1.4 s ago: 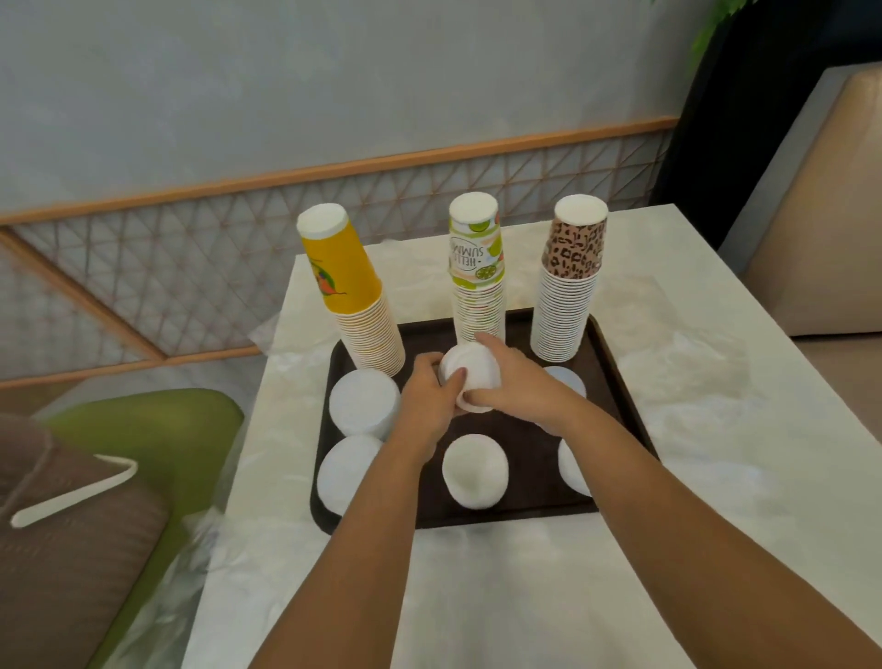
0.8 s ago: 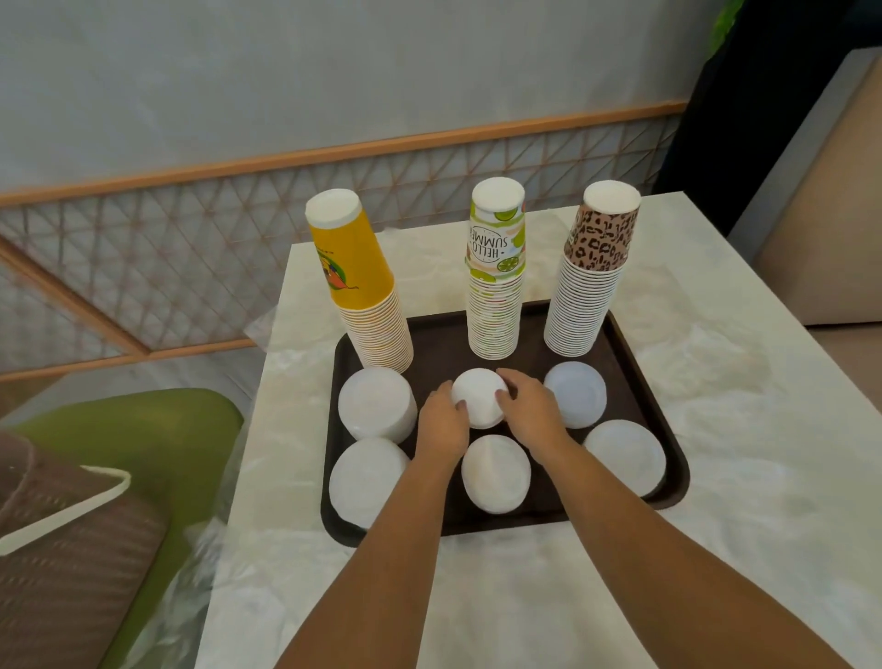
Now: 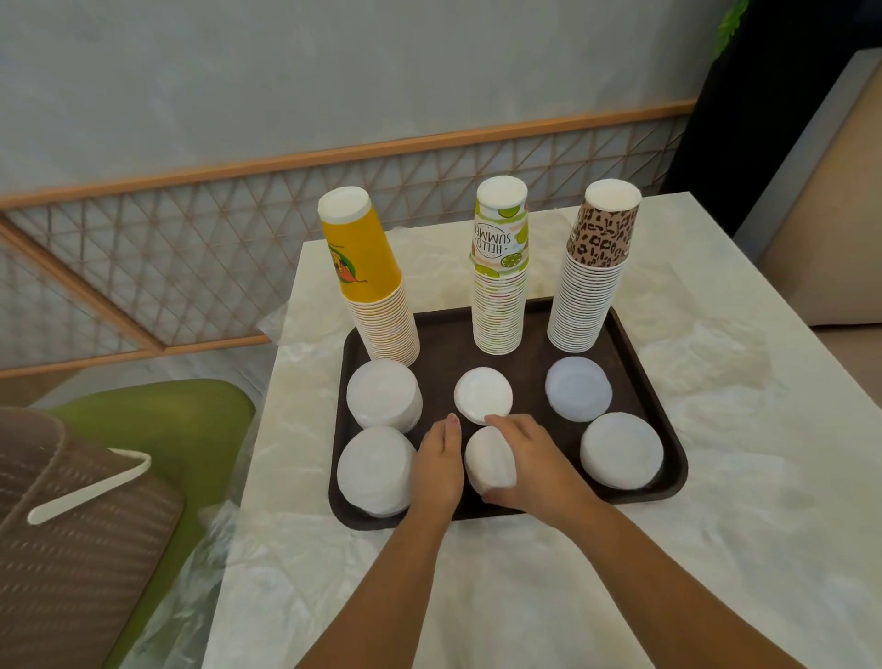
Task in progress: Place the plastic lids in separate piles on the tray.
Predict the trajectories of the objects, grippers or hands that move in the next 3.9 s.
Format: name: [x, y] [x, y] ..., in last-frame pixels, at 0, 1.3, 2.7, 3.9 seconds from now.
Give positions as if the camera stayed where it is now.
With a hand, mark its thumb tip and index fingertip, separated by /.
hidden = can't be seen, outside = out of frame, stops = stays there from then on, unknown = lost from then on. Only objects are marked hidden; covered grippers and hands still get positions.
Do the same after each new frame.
few small white lids: [492, 459] [493, 402] [482, 375] [486, 388]
left hand: [450, 414]/[460, 419] [448, 366]/[441, 358] [471, 377]/[453, 355] [465, 370]/[457, 371]
right hand: [474, 492]/[484, 411] [516, 336]/[523, 321] [495, 368]/[500, 349] [500, 363]/[507, 347]

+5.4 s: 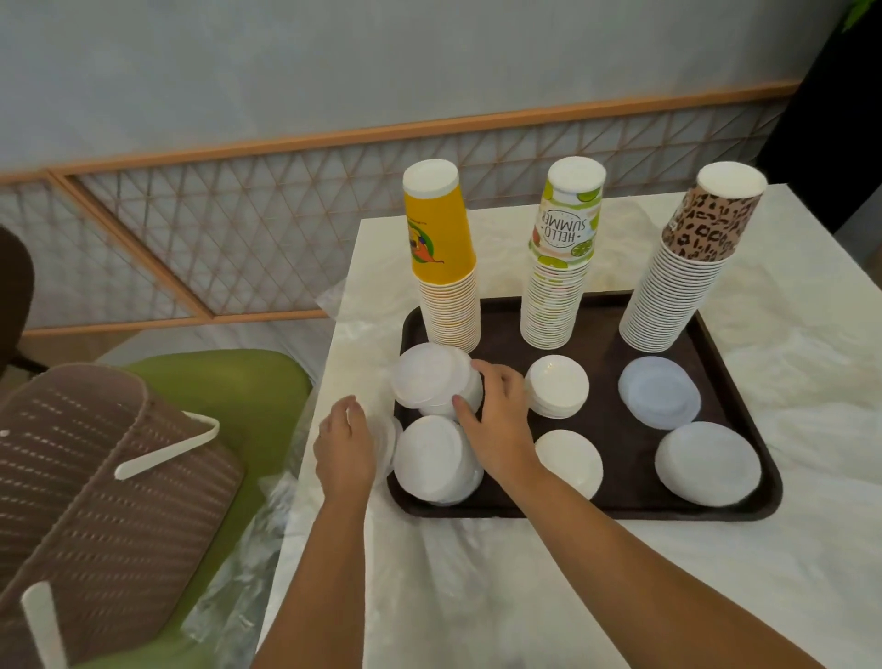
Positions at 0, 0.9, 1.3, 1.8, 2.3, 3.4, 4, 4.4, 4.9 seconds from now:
large translucent lid: [375, 444] [439, 441] [449, 450] [443, 457] stops
large translucent lid: [425, 374] [425, 374] [425, 374] [425, 374] [374, 362] [449, 371] [440, 377] stops
left hand: [349, 406]/[352, 394] [438, 427]/[410, 414] [424, 434]/[421, 425] [375, 414]/[374, 391] [407, 374]/[377, 357] [438, 357]/[411, 339] [489, 329]/[477, 301] [661, 412]/[633, 392] [660, 420]/[630, 398]
right hand: [454, 393]/[474, 356] [478, 411]/[485, 389] [475, 427]/[469, 410] [479, 419]/[488, 393] [465, 372]/[465, 347] [468, 362]/[483, 339] [541, 341]/[535, 313] [664, 415]/[685, 372] [700, 410]/[706, 386]

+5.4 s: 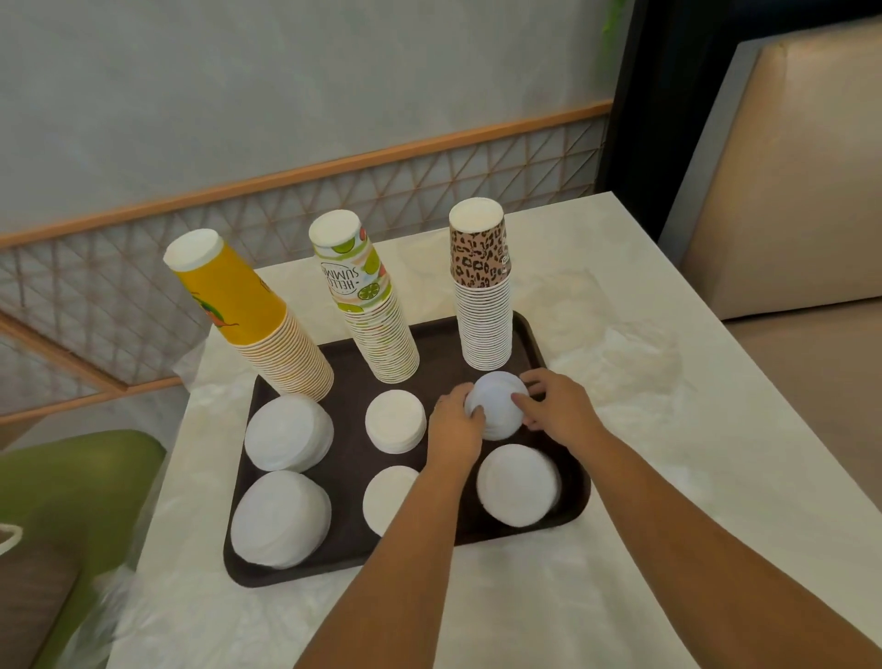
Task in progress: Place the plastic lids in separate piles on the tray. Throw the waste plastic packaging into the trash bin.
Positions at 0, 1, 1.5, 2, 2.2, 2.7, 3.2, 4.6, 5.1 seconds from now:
few bluish translucent lids: [518, 484] [515, 483] [500, 391] [501, 396] [501, 392] [498, 381] [497, 380] [496, 394] [496, 394]
left hand: [483, 404]/[471, 381] [461, 414]/[458, 410] [460, 398]/[452, 386] [482, 398]/[461, 379] [484, 394]/[463, 376] [484, 380]/[461, 368] [469, 380]/[456, 376] [548, 653]/[539, 567] outside/[538, 563]
right hand: [510, 392]/[520, 376] [520, 522]/[491, 433] [486, 423]/[505, 351] [523, 382]/[520, 361] [524, 376]/[519, 357] [519, 366]/[519, 355] [521, 364]/[535, 350] [609, 636]/[703, 570] [624, 635]/[644, 580]

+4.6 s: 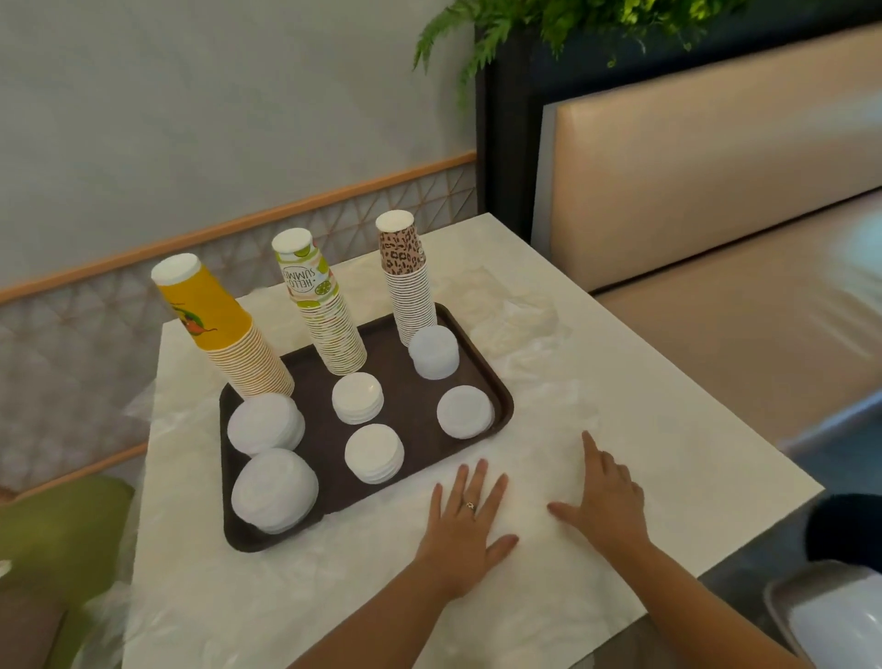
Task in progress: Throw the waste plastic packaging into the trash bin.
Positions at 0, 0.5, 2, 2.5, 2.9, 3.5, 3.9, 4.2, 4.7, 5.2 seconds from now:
translucent plastic packaging: [517, 552] [517, 550] [500, 514] [479, 425] [496, 353] [524, 304] [510, 244] [504, 256] [505, 277] [503, 244]
left hand: [509, 520]/[491, 470] [515, 523]/[488, 462] [464, 436]/[482, 427] [443, 320]/[446, 295] [426, 265]/[423, 243] [447, 229]/[459, 193] [456, 245]/[462, 238] [424, 218]/[382, 201] [443, 238]/[465, 209] [435, 239]/[428, 224]
right hand: [545, 492]/[591, 428] [555, 488]/[559, 449] [540, 477]/[576, 420] [524, 421]/[525, 371] [530, 340]/[527, 312] [556, 267]/[546, 243] [564, 219]/[554, 200] [579, 218]/[649, 155] [531, 287]/[545, 197] [579, 258]/[565, 258]

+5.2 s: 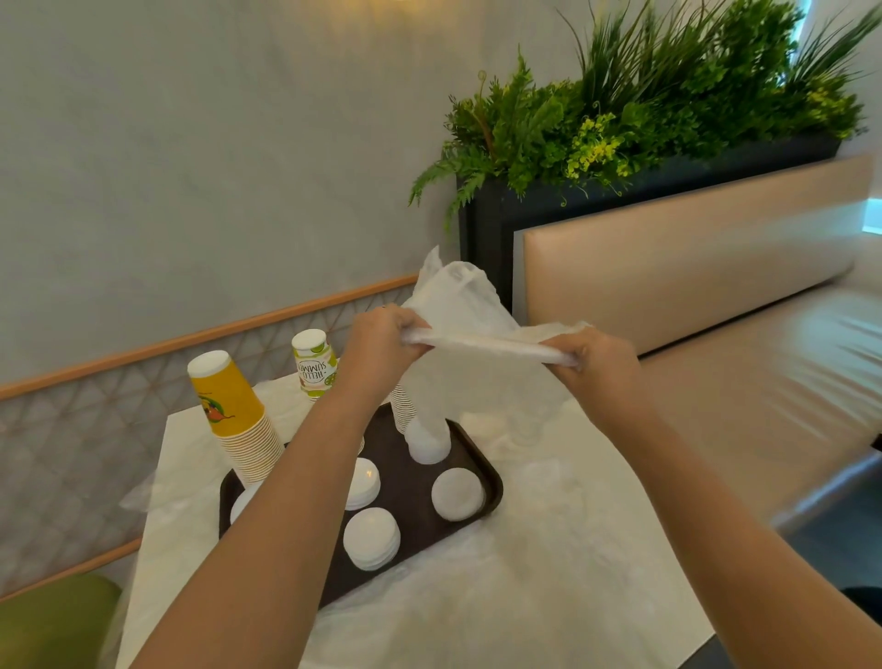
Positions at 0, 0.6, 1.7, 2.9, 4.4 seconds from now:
translucent plastic packaging: [485, 342] [496, 360] [504, 379] [517, 419] outside
left hand: [433, 338]/[427, 327] [412, 272]/[416, 285] [521, 306]/[422, 212] [468, 377]/[479, 374] outside
right hand: [543, 352]/[533, 352] [586, 318]/[580, 327] [542, 345]/[521, 343] [587, 356]/[547, 352] outside

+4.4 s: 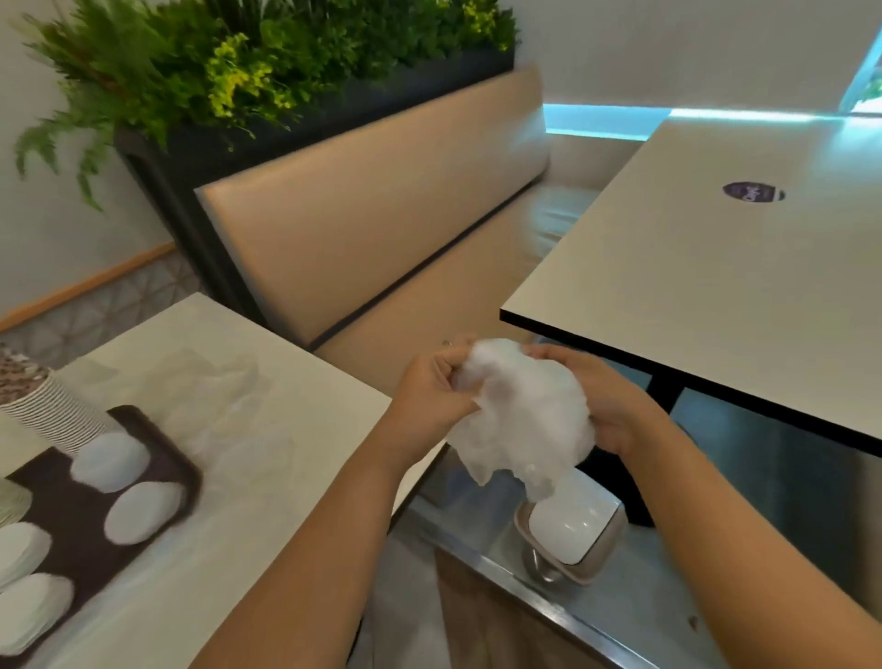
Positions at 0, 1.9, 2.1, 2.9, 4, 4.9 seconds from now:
translucent plastic packaging: [521, 414] [548, 526] [544, 522] hidden hidden hidden
clear plastic packaging sheet: [207, 566] [207, 566] [207, 566] [207, 566] [207, 566] [145, 599]
left hand: [510, 396]/[518, 367] [546, 555]/[542, 527] [547, 562]/[545, 534] [468, 471]/[474, 463] [262, 593]/[246, 551] [113, 543]/[76, 490]
right hand: [519, 360]/[505, 361] [550, 539]/[557, 522] [554, 545]/[553, 517] [478, 453]/[462, 443] [277, 542]/[300, 521] [154, 538]/[159, 544]

